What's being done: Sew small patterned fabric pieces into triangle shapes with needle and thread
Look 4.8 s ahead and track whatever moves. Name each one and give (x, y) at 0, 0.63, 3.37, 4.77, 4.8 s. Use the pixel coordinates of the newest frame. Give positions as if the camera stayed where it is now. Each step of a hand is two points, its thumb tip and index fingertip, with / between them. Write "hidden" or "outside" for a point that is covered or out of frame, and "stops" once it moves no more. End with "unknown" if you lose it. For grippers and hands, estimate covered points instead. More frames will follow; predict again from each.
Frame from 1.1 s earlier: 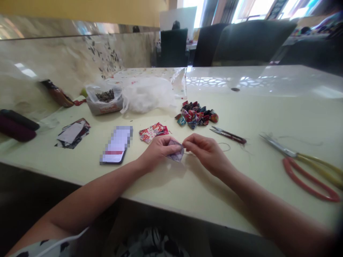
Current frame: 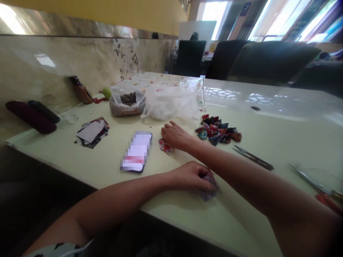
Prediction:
small purple patterned fabric piece: (208, 186) (210, 189) (204, 169) stops
sewing needle with dark thread: (212, 176) (214, 177) (213, 167) stops
left hand: (218, 192)/(215, 189) (218, 194)/(215, 190) (215, 168)/(209, 168) stops
right hand: (166, 138)/(167, 140) (172, 132)/(170, 133) outside outside outside

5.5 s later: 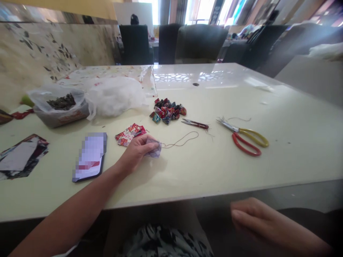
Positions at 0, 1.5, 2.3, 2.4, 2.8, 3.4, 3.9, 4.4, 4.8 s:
small purple patterned fabric piece: (154, 148) (149, 145) (147, 143) (147, 144) (147, 143) (148, 147) (150, 147) (151, 147) (152, 149)
sewing needle with dark thread: (160, 143) (206, 99) (159, 138) (159, 144) (159, 147) (175, 124) (167, 129) (158, 142) (159, 142)
left hand: (160, 144)/(157, 146) (155, 142)/(154, 142) (154, 140)/(152, 140) (154, 140)/(152, 140) (153, 140)/(151, 140) (154, 144)/(153, 145) (156, 143)/(154, 144) (158, 143)/(155, 144) (159, 146)/(156, 146)
right hand: (224, 211)/(240, 227) (215, 84)/(217, 89) (160, 138)/(157, 138) (159, 142)/(159, 144) (160, 149)/(162, 151) (175, 125)/(185, 125) (170, 128)/(169, 128) (159, 144)/(162, 143) (161, 142)/(164, 142)

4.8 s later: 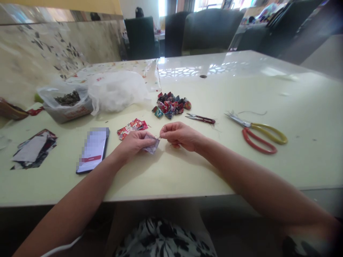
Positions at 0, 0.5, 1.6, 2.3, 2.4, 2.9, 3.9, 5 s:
left hand: (159, 141)/(156, 141) (160, 146)/(158, 145) (157, 137)/(155, 139) (159, 142)/(157, 142) (160, 143)/(158, 144) (158, 140)/(157, 141) (154, 132)/(151, 133) (156, 134)/(153, 135)

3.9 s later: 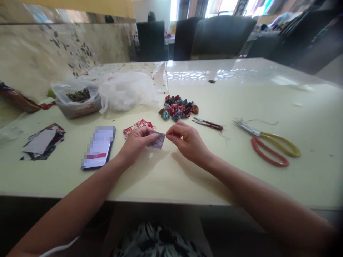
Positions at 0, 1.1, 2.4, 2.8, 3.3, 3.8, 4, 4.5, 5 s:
small purple patterned fabric piece: (157, 141) (158, 142) (158, 141) (157, 142) (157, 142) (158, 142) (159, 143) (161, 147) (163, 153)
sewing needle with dark thread: (165, 135) (165, 137) (164, 135) (162, 134) (162, 134) (162, 134) (163, 135) (164, 139) (162, 142)
left hand: (161, 134)/(158, 135) (163, 136)/(159, 137) (163, 134)/(160, 135) (162, 134)/(159, 135) (161, 134)/(159, 134) (160, 134)/(159, 134) (163, 136)/(160, 138) (165, 141)/(164, 142) (165, 148)/(163, 151)
right hand: (168, 135)/(169, 140) (167, 137)/(167, 141) (167, 135)/(164, 138) (167, 135)/(162, 136) (167, 136)/(162, 136) (166, 136)/(162, 137) (166, 137)/(163, 138) (166, 139)/(166, 140) (165, 139)/(165, 146)

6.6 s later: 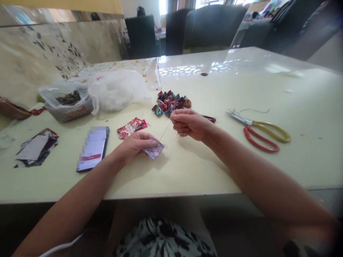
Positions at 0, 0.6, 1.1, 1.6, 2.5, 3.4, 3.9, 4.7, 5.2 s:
small purple patterned fabric piece: (154, 148) (155, 151) (152, 143) (152, 138) stops
sewing needle with dark thread: (171, 119) (188, 106) (157, 137) (161, 124) (158, 130) stops
left hand: (160, 144)/(159, 145) (161, 146)/(160, 147) (158, 136)/(156, 138) (155, 131)/(152, 134) stops
right hand: (170, 119)/(182, 120) (188, 103)/(199, 105) (156, 137)/(161, 140) (162, 125)/(163, 130) (161, 131)/(161, 135) stops

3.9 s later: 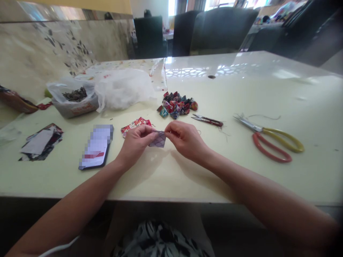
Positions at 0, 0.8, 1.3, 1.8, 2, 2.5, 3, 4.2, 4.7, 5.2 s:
small purple patterned fabric piece: (158, 139) (158, 138) (158, 139) (158, 138) (159, 139) (158, 139) (160, 142) (158, 147) (156, 138) (153, 138)
sewing needle with dark thread: (163, 131) (164, 131) (164, 131) (164, 132) (163, 132) (163, 131) (163, 133) (159, 140) (185, 124) (250, 96)
left hand: (161, 133)/(157, 134) (159, 133)/(157, 134) (160, 133)/(157, 134) (161, 136)/(159, 137) (161, 134)/(158, 135) (160, 133)/(158, 134) (160, 134)/(159, 136) (162, 141)/(159, 144) (156, 134)/(154, 134) (154, 133)/(150, 134)
right hand: (168, 133)/(169, 138) (167, 133)/(169, 138) (167, 133)/(169, 138) (168, 134)/(169, 140) (167, 134)/(168, 139) (166, 132)/(166, 136) (165, 133)/(165, 136) (164, 137)/(164, 145) (192, 99)/(196, 107) (260, 81)/(266, 80)

